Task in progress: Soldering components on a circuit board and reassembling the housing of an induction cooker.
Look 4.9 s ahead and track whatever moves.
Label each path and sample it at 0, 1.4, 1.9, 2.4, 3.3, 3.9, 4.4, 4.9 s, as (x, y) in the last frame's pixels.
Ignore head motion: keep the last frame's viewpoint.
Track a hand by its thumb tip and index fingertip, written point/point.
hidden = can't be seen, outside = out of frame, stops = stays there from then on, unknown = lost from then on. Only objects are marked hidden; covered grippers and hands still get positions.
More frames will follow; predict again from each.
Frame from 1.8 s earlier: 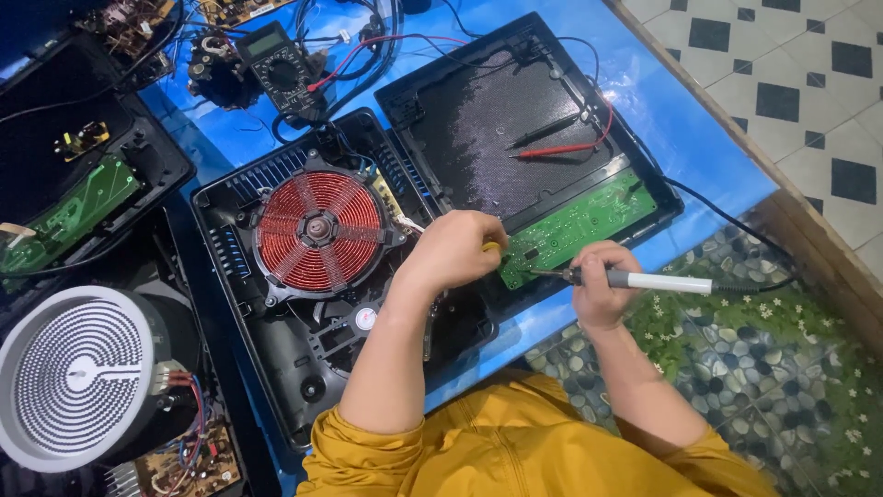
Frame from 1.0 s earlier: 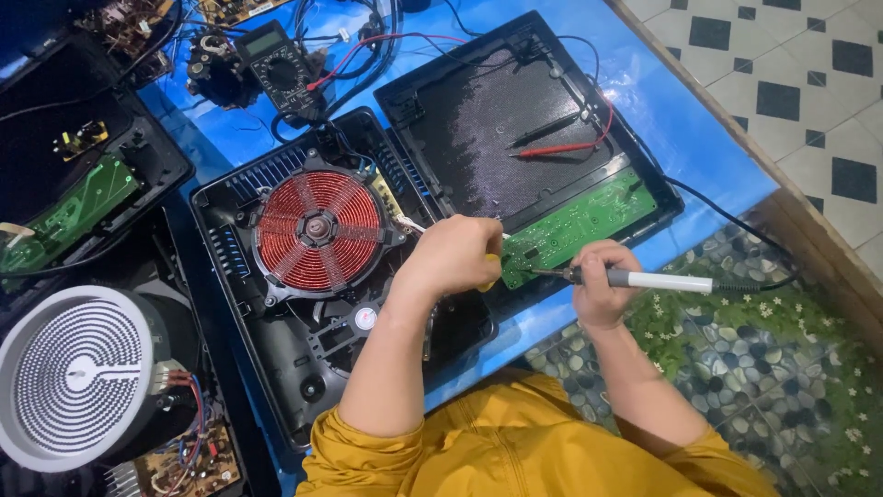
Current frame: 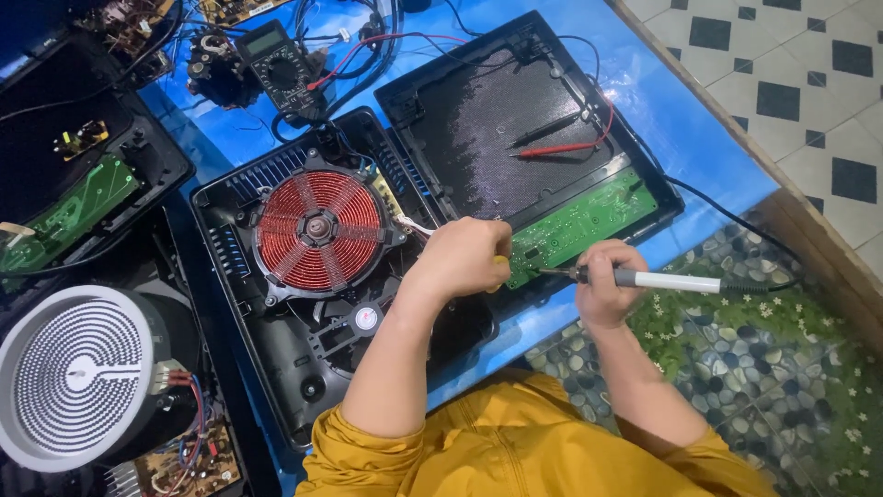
white and grey soldering iron: (635, 277) (658, 278) (659, 277) (659, 276) (665, 277) (670, 274) (675, 275) (680, 275)
yellow solder wire spool: (499, 266) (515, 258) (516, 257) (519, 256) (522, 257) (524, 257) (530, 259) (536, 259)
left hand: (501, 272)/(503, 260) (518, 263)/(518, 254) (520, 265)/(520, 252) (522, 262)/(522, 249) (525, 262)/(526, 251) (531, 263)/(530, 252) (536, 262)/(537, 251) (540, 259)/(540, 251)
right hand: (598, 251)/(598, 270) (625, 246)/(623, 265) (632, 243)/(628, 262) (632, 240)/(632, 259) (639, 243)/(639, 263) (642, 240)/(642, 261) (645, 238)/(644, 263) (662, 240)/(658, 257)

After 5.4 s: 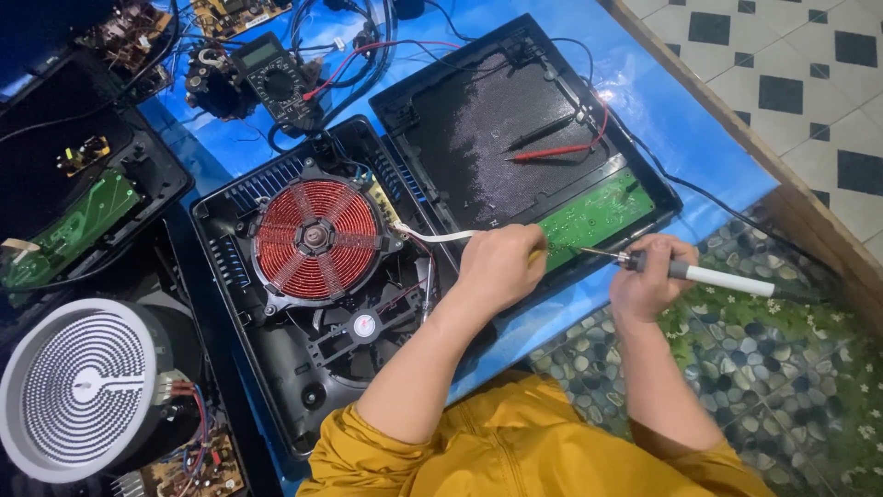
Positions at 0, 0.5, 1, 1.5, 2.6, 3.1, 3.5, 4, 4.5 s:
white and grey soldering iron: (684, 271) (692, 270) (693, 271) (697, 267) (664, 255) (665, 259) (667, 260) (699, 256) (713, 245)
yellow solder wire spool: (535, 257) (540, 253) (542, 253) (545, 251) (555, 254) (550, 249) (550, 249) (538, 244) (535, 245)
left hand: (540, 256)/(538, 250) (544, 251)/(543, 243) (548, 253)/(548, 244) (550, 248)/(553, 240) (564, 244)/(561, 232) (559, 235)/(556, 225) (558, 237)/(554, 224) (547, 233)/(545, 224) (534, 240)/(540, 228)
right hand: (666, 234)/(661, 252) (676, 234)/(675, 250) (679, 235)/(675, 248) (688, 233)/(685, 245) (623, 235)/(625, 243) (628, 235)/(630, 247) (633, 234)/(635, 247) (714, 234)/(677, 226) (722, 218)/(690, 219)

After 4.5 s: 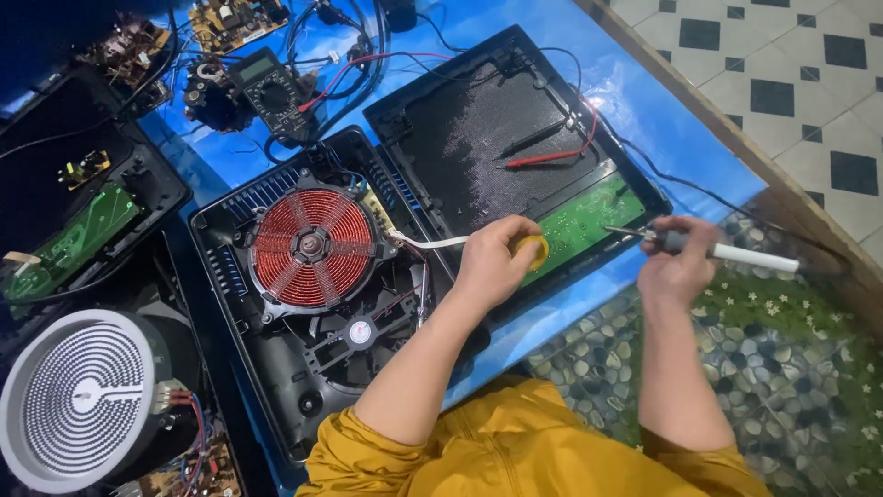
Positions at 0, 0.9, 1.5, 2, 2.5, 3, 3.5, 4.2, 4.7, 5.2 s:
white and grey soldering iron: (708, 248) (680, 249) (684, 248) (718, 252) (717, 252) (720, 255) (722, 256) (676, 244) (674, 245) (680, 250)
yellow solder wire spool: (531, 251) (537, 247) (539, 244) (564, 240) (570, 246) (578, 238) (573, 238) (577, 243) (582, 252) (578, 252)
left hand: (530, 246)/(535, 234) (536, 242)/(544, 229) (539, 241)/(547, 226) (565, 239)/(573, 228) (569, 245)/(576, 233) (579, 238)/(586, 225) (571, 231)/(576, 219) (582, 242)/(587, 218) (586, 257)/(592, 229) (579, 259)/(591, 232)
right hand: (716, 222)/(684, 223) (641, 222)/(651, 228) (650, 219)/(655, 227) (686, 215)/(691, 228) (689, 215)/(691, 230) (699, 214)/(700, 230) (700, 215)/(701, 231) (630, 234)/(633, 219) (632, 230)/(625, 215) (637, 232)/(635, 238)

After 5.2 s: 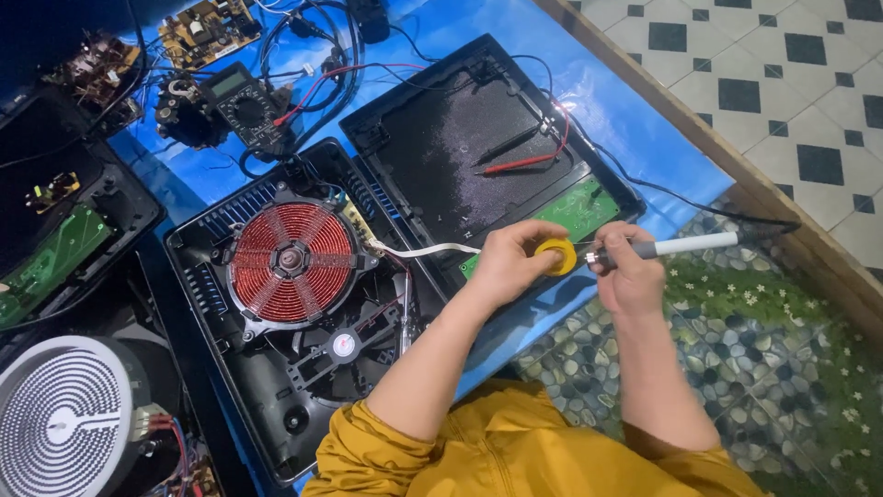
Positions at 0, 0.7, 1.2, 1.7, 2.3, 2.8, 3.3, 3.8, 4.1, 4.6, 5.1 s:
white and grey soldering iron: (653, 248) (650, 253) (649, 256) (654, 254) (629, 257) (584, 264) (581, 263) (592, 260) (611, 256) (648, 115) (506, 103)
yellow solder wire spool: (555, 255) (554, 253) (555, 251) (544, 245) (482, 240) (455, 245) (456, 245) (461, 240) (450, 219) (403, 322) (314, 375)
left hand: (556, 262)/(566, 236) (555, 255)/(568, 232) (554, 250)/(567, 233) (537, 241)/(549, 230) (474, 240)/(487, 230) (443, 243)/(457, 240) (443, 246)/(458, 244) (447, 239)/(465, 238) (439, 221)/(457, 213) (400, 325)/(409, 313) (312, 378)/(315, 361)
right hand: (611, 234)/(609, 239) (605, 235)/(609, 248) (603, 237)/(608, 250) (608, 232)/(615, 246) (577, 235)/(594, 240) (533, 258)/(550, 259) (529, 255)/(546, 255) (544, 247)/(558, 250) (580, 241)/(580, 247) (617, 101)/(617, 112) (482, 88)/(480, 100)

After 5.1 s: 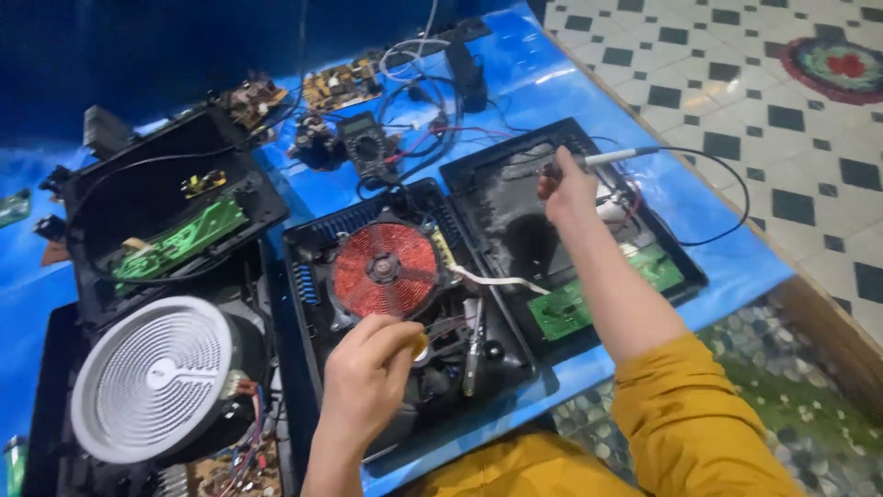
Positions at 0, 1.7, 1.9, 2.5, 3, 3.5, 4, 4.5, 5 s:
white and grey soldering iron: (585, 163) (514, 160) stops
yellow solder wire spool: (415, 344) (180, 352) (190, 348) (198, 350) (202, 342) (206, 335) (201, 337) (188, 344) (184, 341)
clear-handled tester screwdriver: (475, 351) (475, 351) (475, 351) (475, 351) (475, 351) (475, 351) (462, 319) (581, 287) (635, 288)
left hand: (413, 347)/(419, 332) (191, 343)/(192, 329) (198, 341)/(197, 329) (199, 344)/(193, 329) (202, 338)/(198, 324) (202, 339)/(196, 324) (199, 346)/(193, 327) (200, 351)/(183, 329) (201, 353)/(185, 322)
right hand: (564, 148)/(561, 159) (619, 291)/(610, 263) (616, 264)/(616, 256) (609, 292)/(610, 287) (605, 295)/(604, 287) (572, 288)/(565, 283) (459, 335)/(447, 327) (586, 289)/(583, 271) (640, 290)/(637, 292)

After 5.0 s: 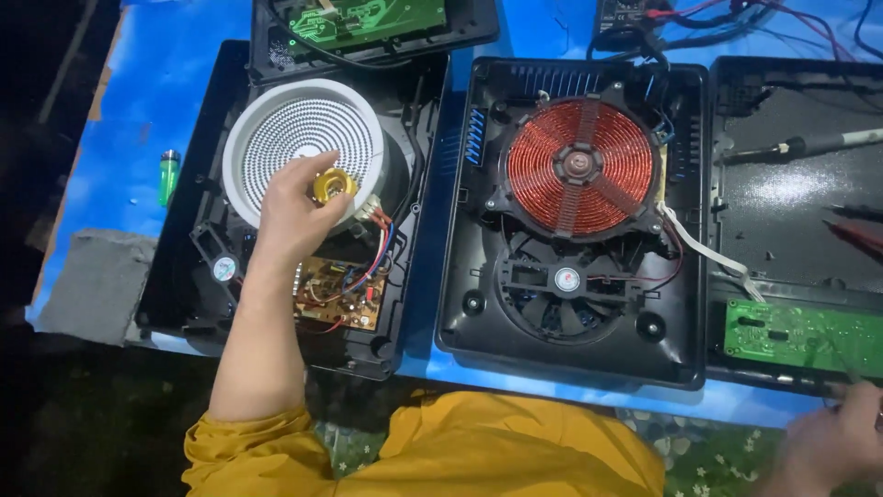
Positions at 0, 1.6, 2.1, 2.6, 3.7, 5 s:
clear-handled tester screwdriver: (858, 382) (856, 363) outside outside outside outside
left hand: (341, 202)/(335, 158) outside (510, 357)/(509, 366) (468, 403)/(482, 380) outside/(649, 490) (678, 221)/(696, 195)
right hand: (865, 389)/(862, 390) outside (873, 368)/outside (881, 379)/outside (880, 387)/outside outside

